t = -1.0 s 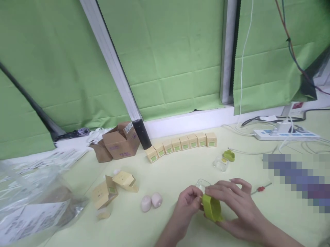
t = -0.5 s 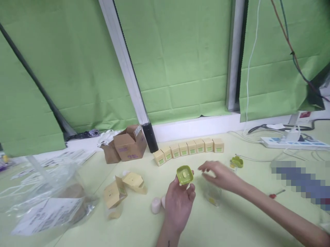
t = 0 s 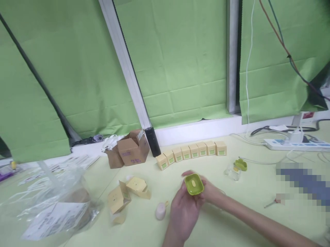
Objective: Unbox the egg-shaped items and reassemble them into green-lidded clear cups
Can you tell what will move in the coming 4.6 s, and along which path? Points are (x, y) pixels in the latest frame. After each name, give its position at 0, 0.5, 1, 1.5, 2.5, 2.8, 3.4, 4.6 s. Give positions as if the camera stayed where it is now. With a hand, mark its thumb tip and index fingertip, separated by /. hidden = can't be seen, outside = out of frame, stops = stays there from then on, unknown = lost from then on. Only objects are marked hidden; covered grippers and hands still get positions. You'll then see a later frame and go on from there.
green plastic lid: (194, 184) (207, 190) (210, 189) (212, 206) (217, 214) (216, 216) (219, 214) (219, 201)
pale pink egg-shaped item: (193, 196) (216, 187) (221, 192) (221, 205) (216, 213) (213, 211) (214, 211) hidden
clear plastic cup: (215, 191) (215, 191) (215, 191) (215, 191) (215, 191) (215, 191) (215, 191) (216, 206)
left hand: (187, 183)/(195, 175) (206, 191)/(205, 181) (209, 195)/(207, 184) (210, 193)/(219, 193) (214, 199)/(218, 197) (217, 202)/(217, 202) (218, 201)/(219, 199) (169, 179)/(166, 172)
right hand: (190, 188)/(187, 176) (218, 192)/(213, 184) (220, 196)/(216, 183) (220, 211)/(211, 194) (222, 213)/(212, 196) (225, 211)/(221, 211) (226, 218)/(216, 201) (221, 208)/(209, 197)

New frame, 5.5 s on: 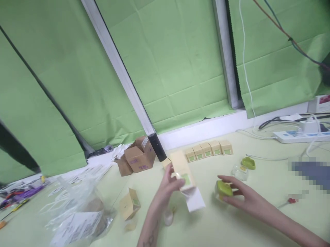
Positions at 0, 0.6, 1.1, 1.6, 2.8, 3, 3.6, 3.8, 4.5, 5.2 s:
small yellow carton: (183, 175) (227, 208) (214, 198) (211, 196) (226, 206) (225, 207) (161, 173) stops
pale pink egg-shaped item: (168, 217) (168, 217) (168, 217) (168, 217) (168, 217) (168, 217) (168, 217) (168, 217) (212, 203) (209, 197)
left hand: (183, 180)/(176, 164) (224, 205)/(219, 189) (208, 194)/(213, 189) (210, 195)/(211, 192) (235, 227)/(218, 197) (236, 229)/(220, 195) (163, 170)/(161, 167) (169, 187)/(165, 182) (217, 209)/(217, 203) (212, 195)/(209, 193)
right hand: (224, 196)/(218, 179) (227, 181)/(220, 188) (233, 221)/(217, 183) (227, 214)/(222, 215) (222, 191)/(221, 193) (221, 191)/(218, 188) (226, 191)/(221, 192) (224, 192)/(221, 193) (222, 205)/(215, 206) (239, 154)/(239, 151)

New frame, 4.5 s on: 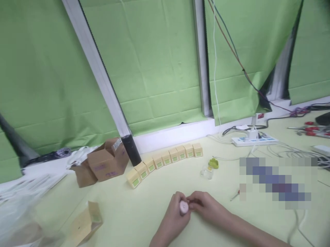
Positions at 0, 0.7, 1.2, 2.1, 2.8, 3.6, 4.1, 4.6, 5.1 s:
green plastic lid: (213, 163) (212, 163) (206, 182) (179, 195) (182, 197) (188, 203) (193, 201) (189, 203) (193, 210)
left hand: (188, 211)/(188, 205) (184, 198)/(182, 197) (191, 202)/(187, 187) (172, 191)/(180, 190) (175, 195)/(183, 195) (182, 200)/(188, 206) (190, 205)/(192, 204) (186, 208)/(185, 207) (186, 213)/(181, 212)
right hand: (192, 207)/(186, 209) (209, 157)/(209, 155) (206, 166)/(204, 173) (193, 188)/(194, 189) (191, 203)/(189, 202) (193, 205)/(188, 208) (195, 201)/(194, 206) (191, 204)/(188, 196) (193, 220)/(184, 198)

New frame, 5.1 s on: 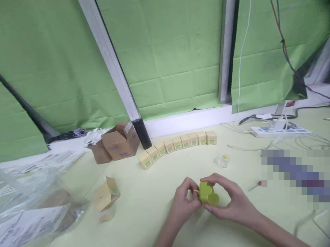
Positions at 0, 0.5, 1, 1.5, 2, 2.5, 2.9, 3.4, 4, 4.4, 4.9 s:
pale pink egg-shaped item: hidden (197, 193) (197, 189) (201, 192) (203, 188) (201, 197) (201, 197) (202, 197) (201, 198) (200, 199) (203, 201)
green plastic lid: (208, 194) (178, 171) (194, 196) (196, 195) (198, 197) hidden hidden hidden hidden hidden hidden
left hand: (201, 197)/(196, 195) (174, 169)/(178, 166) (192, 182)/(200, 186) (196, 189)/(205, 190) (194, 181)/(207, 184) (196, 194)/(204, 193) (194, 193)/(201, 191) (196, 196)/(201, 193) (197, 198)/(200, 197) (196, 200)/(195, 201) (199, 204)/(202, 200)
right hand: (210, 204)/(202, 184) (199, 205)/(192, 188) (199, 196)/(190, 183) (200, 197)/(190, 185) (201, 195)/(194, 183) (200, 200)/(188, 193) (201, 203)/(192, 192) (200, 203)/(193, 194) (201, 203)/(193, 196) (202, 205)/(196, 203) (205, 205)/(195, 202)

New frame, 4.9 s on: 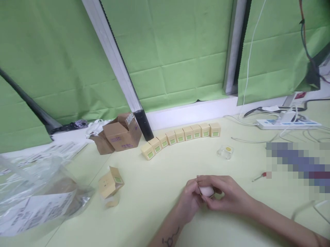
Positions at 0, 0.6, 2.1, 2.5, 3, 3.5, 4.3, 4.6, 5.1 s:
pale pink egg-shaped item: (207, 190) (209, 193) (198, 180) (200, 184) (197, 184) (227, 139) hidden hidden hidden
green plastic lid: hidden hidden (203, 176) (205, 193) (203, 189) (237, 140) (210, 181) (209, 183) (206, 182)
clear plastic cup: (225, 152) (225, 152) (225, 152) (225, 152) (225, 152) (217, 164) (203, 186) (204, 189) (204, 190)
small yellow ring loop: hidden hidden hidden hidden hidden (244, 143) (213, 175) (209, 178) (206, 178)
left hand: (203, 193)/(205, 189) (204, 195)/(207, 192) (200, 173)/(202, 172) (207, 179)/(205, 182) (205, 179)/(203, 179) (227, 149)/(214, 144) (215, 197)/(205, 173) (214, 196)/(199, 170) (146, 173)/(135, 167)
right hand: (208, 194)/(199, 190) (212, 195)/(205, 193) (208, 183)/(204, 178) (212, 189)/(214, 192) (209, 191)/(204, 182) (230, 144)/(232, 135) (217, 192)/(204, 173) (213, 193)/(201, 177) (208, 192)/(202, 181)

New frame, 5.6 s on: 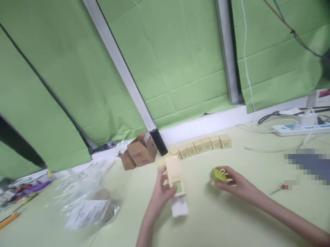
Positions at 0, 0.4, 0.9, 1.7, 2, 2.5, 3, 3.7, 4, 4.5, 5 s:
clear plastic cup: (216, 180) (215, 169) hidden hidden hidden hidden hidden hidden hidden hidden hidden
small yellow carton: (176, 180) (225, 191) (218, 191) (218, 194) (204, 186) (205, 188) (209, 188) (211, 190) (212, 191) (225, 195) (226, 199)
left hand: (176, 184)/(166, 168) (223, 196)/(210, 175) (213, 193)/(213, 178) (217, 189)/(215, 181) (200, 178)/(204, 176) (200, 178)/(203, 175) (208, 183)/(210, 179) (207, 182)/(212, 179) (208, 182)/(212, 180) (231, 210)/(218, 188) (233, 211)/(216, 182)
right hand: (218, 182)/(216, 172) (222, 171)/(220, 170) (219, 171)/(218, 182) (216, 174)/(217, 185) (221, 199)/(211, 181) (220, 208)/(208, 203) (217, 203)/(214, 197) (216, 206)/(217, 204) (217, 203)/(216, 201) (219, 184)/(215, 181) (215, 183)/(215, 189)

